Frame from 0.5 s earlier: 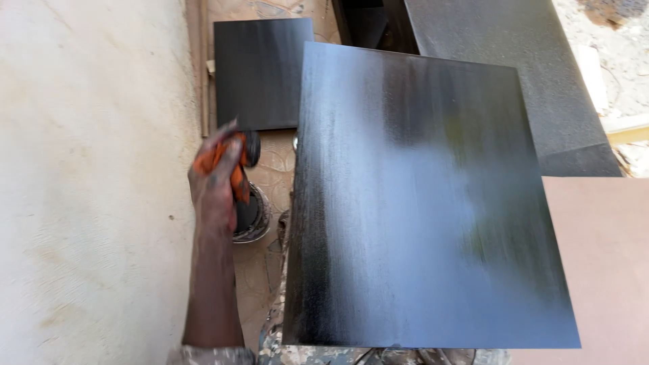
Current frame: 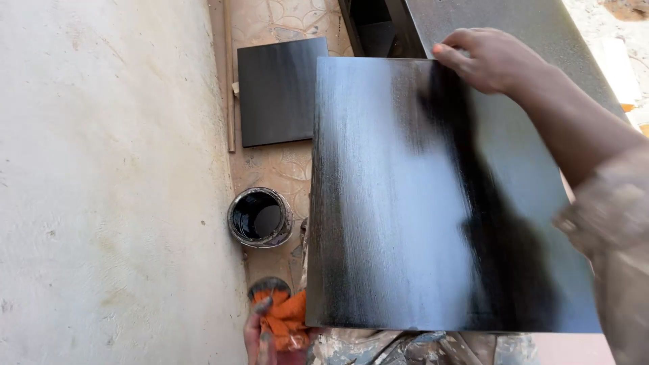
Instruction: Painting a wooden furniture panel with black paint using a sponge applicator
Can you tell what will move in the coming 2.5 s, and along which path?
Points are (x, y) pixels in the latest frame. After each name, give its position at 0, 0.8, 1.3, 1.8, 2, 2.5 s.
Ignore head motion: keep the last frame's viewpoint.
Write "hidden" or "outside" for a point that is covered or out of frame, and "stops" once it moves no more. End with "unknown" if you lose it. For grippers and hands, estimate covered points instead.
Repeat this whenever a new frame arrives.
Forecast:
large glossy black wooden panel: (458, 184) (511, 189) (562, 124) (444, 126) (423, 205) (425, 238)
orange sponge applicator with black paint: (267, 183) (323, 227) (330, 102) outside (267, 99) (244, 168)

